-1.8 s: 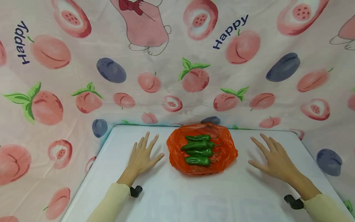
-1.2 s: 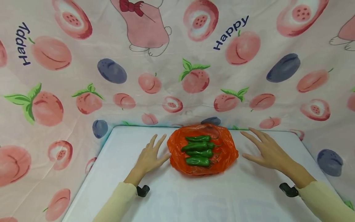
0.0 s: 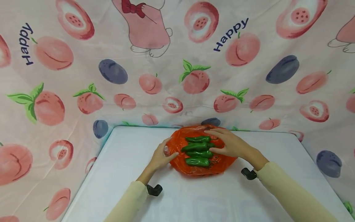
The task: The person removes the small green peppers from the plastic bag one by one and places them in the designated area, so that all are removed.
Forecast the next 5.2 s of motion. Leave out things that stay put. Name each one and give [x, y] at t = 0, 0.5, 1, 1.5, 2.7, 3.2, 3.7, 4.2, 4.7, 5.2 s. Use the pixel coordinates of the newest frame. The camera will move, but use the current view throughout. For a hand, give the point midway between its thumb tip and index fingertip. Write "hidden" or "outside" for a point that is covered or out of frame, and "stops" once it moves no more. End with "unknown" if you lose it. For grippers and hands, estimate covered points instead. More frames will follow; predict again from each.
small green pepper: [197, 147] [197, 147] [193, 146] [193, 145] [194, 145] [195, 142] [197, 139] [201, 136] [210, 133] [221, 131]
right hand: [208, 142] [198, 141] [191, 145] [191, 147] [193, 147] [195, 145] [197, 139] [202, 137] [211, 135] [222, 133]

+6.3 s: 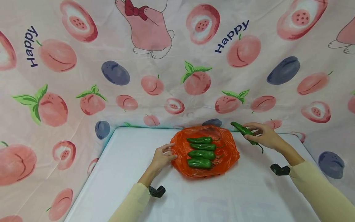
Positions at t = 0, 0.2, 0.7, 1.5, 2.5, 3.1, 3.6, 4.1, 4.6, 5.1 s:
small green pepper: [245, 132] [245, 134] [244, 138] [243, 142] [243, 145] stops
right hand: [244, 132] [245, 133] [244, 136] [243, 141] [242, 144] [242, 145] [244, 147] [247, 144] [249, 135] [249, 131]

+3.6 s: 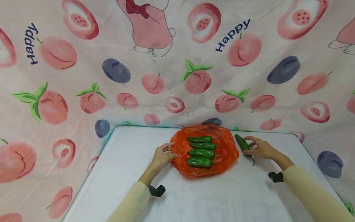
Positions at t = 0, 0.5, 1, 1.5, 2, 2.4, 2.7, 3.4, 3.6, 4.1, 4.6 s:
right hand: [244, 146] [247, 143] [249, 134] [249, 130] [246, 129] [243, 127] [239, 127] [226, 130] [223, 132] [213, 136] [205, 142]

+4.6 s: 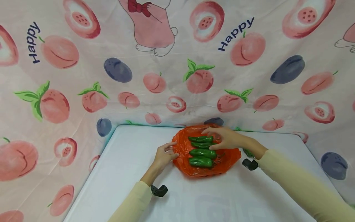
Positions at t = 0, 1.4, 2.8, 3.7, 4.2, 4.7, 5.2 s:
small green pepper: [201, 162] [201, 162] [201, 161] [200, 160] [201, 158] [201, 152] [198, 143]
right hand: [206, 142] [197, 158] [197, 162] [199, 162] [200, 160] [202, 154] [198, 144]

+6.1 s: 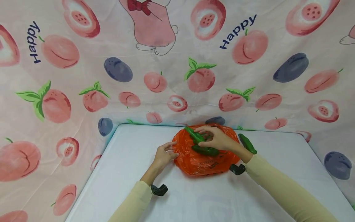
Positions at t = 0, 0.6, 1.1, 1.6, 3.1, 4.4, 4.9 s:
small green pepper: [197, 137] [205, 134] [215, 131] [226, 129] [254, 133] [261, 139] [259, 143]
right hand: [198, 138] [205, 136] [214, 132] [225, 130] [253, 132] [259, 137] [257, 140]

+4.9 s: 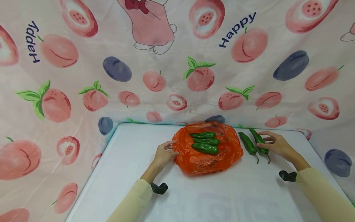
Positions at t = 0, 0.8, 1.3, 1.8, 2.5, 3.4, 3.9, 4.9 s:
right hand: [257, 138] [255, 141] [255, 141] [256, 141] [259, 140] [260, 137] [259, 135] [244, 130]

